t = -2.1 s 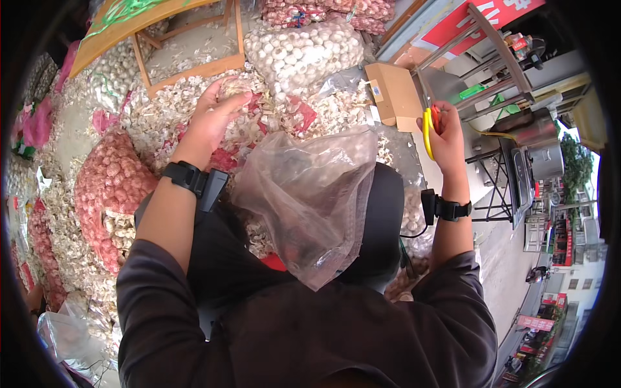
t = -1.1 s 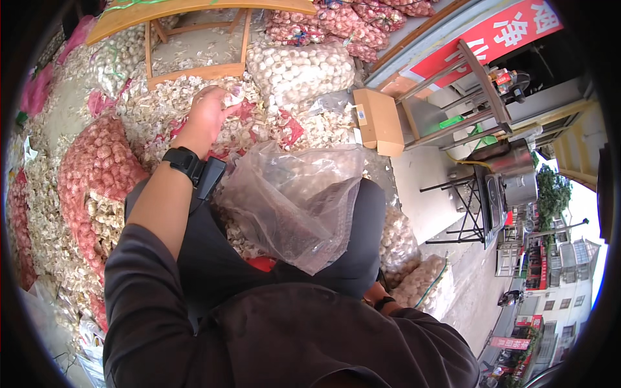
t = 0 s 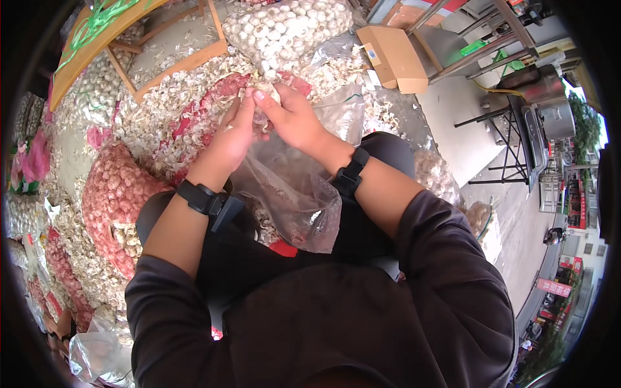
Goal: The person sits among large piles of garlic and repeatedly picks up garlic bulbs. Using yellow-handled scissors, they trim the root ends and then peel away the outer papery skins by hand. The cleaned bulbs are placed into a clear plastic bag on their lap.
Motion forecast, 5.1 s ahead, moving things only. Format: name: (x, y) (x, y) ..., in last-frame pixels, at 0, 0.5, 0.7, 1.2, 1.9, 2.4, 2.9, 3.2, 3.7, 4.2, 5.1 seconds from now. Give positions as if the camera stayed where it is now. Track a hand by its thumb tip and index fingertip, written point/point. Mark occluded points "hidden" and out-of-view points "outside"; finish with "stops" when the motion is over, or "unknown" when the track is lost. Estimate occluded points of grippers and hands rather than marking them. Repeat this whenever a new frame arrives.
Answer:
garlic bulb: (263, 95) (264, 103) (264, 98) (262, 101) (255, 106) (248, 112) (255, 112) (257, 112) (257, 117) (251, 117) (298, 76)
left hand: (248, 90)/(264, 92) (243, 89)/(265, 98) (242, 79)/(265, 91) (213, 82)/(199, 84) (263, 93)/(269, 95) (238, 91)/(255, 92) (240, 88)/(256, 94) (240, 88)/(258, 92) (241, 85)/(254, 93) (240, 86)/(256, 103) (344, 220)/(353, 179)
right hand: (257, 95)/(261, 104) (277, 89)/(270, 110) (276, 85)/(265, 95) (247, 111)/(254, 103) (273, 99)/(260, 99) (251, 115)/(255, 82) (251, 132)/(248, 95) (250, 121)/(242, 97) (266, 105)/(256, 100) (257, 112)/(250, 91) (287, 73)/(294, 62)

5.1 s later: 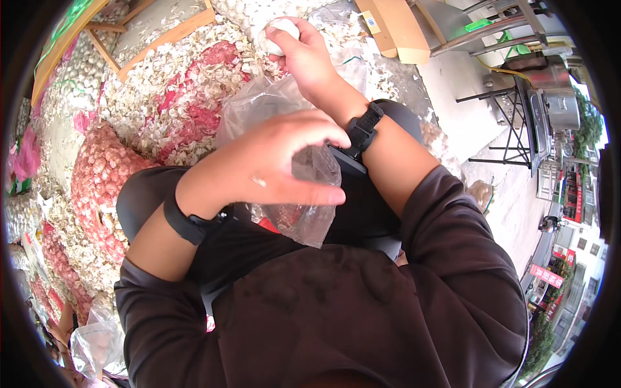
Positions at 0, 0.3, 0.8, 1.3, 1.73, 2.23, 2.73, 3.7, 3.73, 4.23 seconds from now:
yellow and red handled scissors: hidden hidden hidden (430, 226) (394, 228) (388, 214) (397, 225) (506, 129) (500, 117) (454, 2)
clear plastic bag: (293, 160) (284, 146) (268, 125) (225, 127) (206, 127) (189, 114) stops
garlic bulb: (281, 36) (290, 30) (261, 109) hidden hidden hidden hidden hidden hidden hidden
left hand: (335, 198)/(346, 148) (281, 186)/(285, 162) (192, 101)/(158, 99) (72, 167)/(59, 168) (59, 149)/(67, 120) (69, 254)/(69, 236) (94, 246)/(92, 241) (157, 205)/(143, 201) (157, 207)/(143, 205) (148, 214)/(142, 221)
right hand: (268, 32)/(277, 22) (285, 22)/(288, 11) (256, 121)/(248, 110) (427, 142)/(405, 137) (392, 209)/(393, 208) (392, 210)/(399, 199) (393, 217)/(401, 203) (531, 132)/(498, 97) (531, 125)/(494, 89) (535, 31)/outside

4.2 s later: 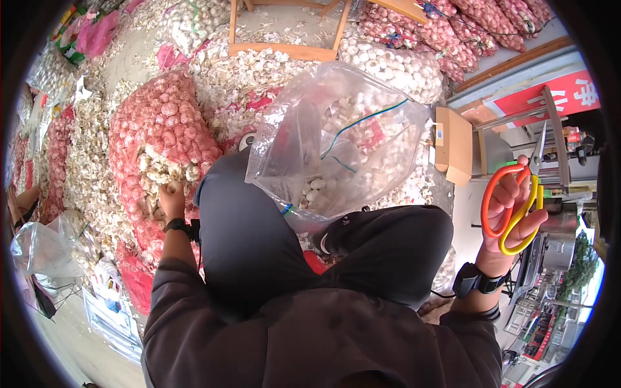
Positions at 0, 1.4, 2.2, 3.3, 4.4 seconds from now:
yellow and red handled scissors: (521, 192) (418, 178) (401, 188) (439, 162) (435, 164)
garlic bulb: (173, 185) (398, 135) (384, 142) (253, 77) (174, 88)
left hand: (176, 187)/(165, 188) (404, 164)/(399, 106) (387, 165)/(385, 120) (219, 37)/(272, 35) (173, 70)/(186, 73)
right hand: (545, 211)/(515, 151) (386, 203)/(417, 150) (379, 189)/(394, 159) (425, 146)/(418, 139) (419, 146)/(413, 139)

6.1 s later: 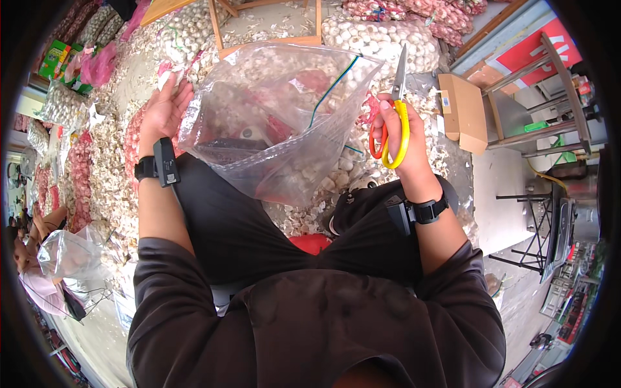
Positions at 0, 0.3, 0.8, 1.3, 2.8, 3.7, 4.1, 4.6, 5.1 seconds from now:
yellow and red handled scissors: (395, 114) (395, 115) (394, 115) (391, 116) (388, 119) (385, 119) stops
garlic bulb: (168, 82) (171, 84) (161, 86) (153, 87) (167, 87) (166, 92) (155, 87) (143, 87) (197, 89)
left hand: (174, 77)/(178, 80) (177, 78)/(177, 75) (172, 87)/(165, 76) (163, 92)/(161, 78) (160, 80)/(173, 78) (167, 83)/(171, 82) (162, 86)/(165, 80) (151, 75)/(157, 73) (212, 99)/(209, 70)
right hand: (382, 102)/(378, 102) (380, 105)/(376, 101) (379, 105)/(375, 102) (375, 106)/(372, 103) (370, 110)/(368, 107) (369, 110)/(366, 108) (367, 111)/(365, 109) stops

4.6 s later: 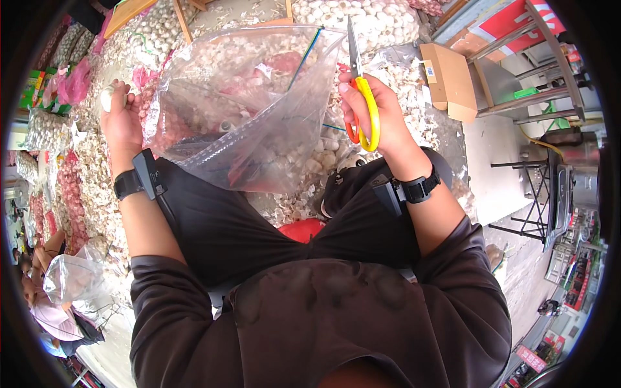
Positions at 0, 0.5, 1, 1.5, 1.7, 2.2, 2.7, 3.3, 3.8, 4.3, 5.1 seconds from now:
yellow and red handled scissors: (362, 94) (360, 95) (361, 97) (374, 89) (394, 85) (394, 81) (381, 80) (376, 79) (360, 90) (353, 111) (354, 94)
garlic bulb: (112, 98) (153, 91) hidden hidden hidden hidden hidden hidden hidden hidden hidden
garlic bulb with purple streaks: hidden hidden hidden hidden hidden hidden hidden (146, 186) (261, 31) (261, 50) (302, 71)
left hand: (117, 84)/(123, 81) (169, 99)/(165, 70) (241, 188)/(244, 165) (98, 129)/(115, 113) (134, 152)/(138, 147) (181, 196)/(185, 197) (180, 199)/(184, 201) (149, 187)/(152, 190) outside/(280, 0) (227, 35)/(282, 28) (279, 48)/(315, 55)
right hand: (340, 87)/(339, 85) (339, 89)/(338, 87) (337, 90)/(338, 89) (353, 79)/(350, 79) (380, 67)/(374, 69) (384, 63)/(378, 66) (365, 65)/(361, 68) (364, 66)/(360, 70) (334, 93)/(361, 57) (325, 122)/(344, 65) (331, 96)/(343, 79)

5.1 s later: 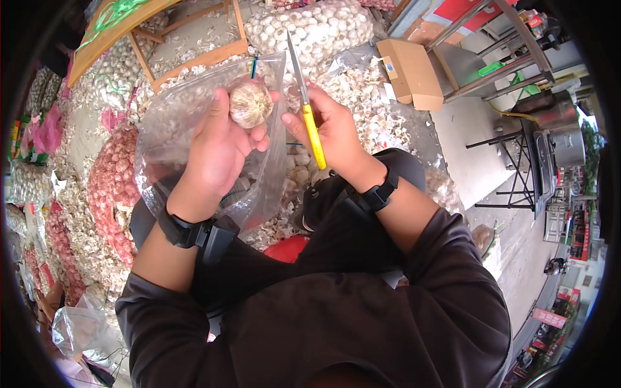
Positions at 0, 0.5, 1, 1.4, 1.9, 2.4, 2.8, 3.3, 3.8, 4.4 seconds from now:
yellow and red handled scissors: (308, 113) (311, 109) (378, 89) (436, 193) (434, 226) hidden hidden hidden hidden hidden
garlic bulb with purple streaks: (249, 104) (247, 116) (250, 116) (118, 92) (94, 111) (106, 101) (119, 92) (302, 191) (305, 184) (307, 176)
left hand: (222, 85)/(260, 83) (243, 98)/(264, 100) (219, 93)/(260, 97) (91, 100)/(119, 71) (78, 119)/(91, 105) (86, 107)/(101, 85) (95, 99)/(116, 85) (271, 145)/(305, 165) (309, 179)/(311, 154) (313, 177)/(312, 150)
right hand: (284, 121)/(295, 100) (285, 120)/(294, 100) (352, 102)/(372, 70) (429, 188)/(441, 180) (426, 230)/(437, 225) (417, 246)/(423, 247) (424, 241)/(426, 246) (309, 223)/(300, 172) (315, 182)/(295, 165) (340, 148)/(309, 149)

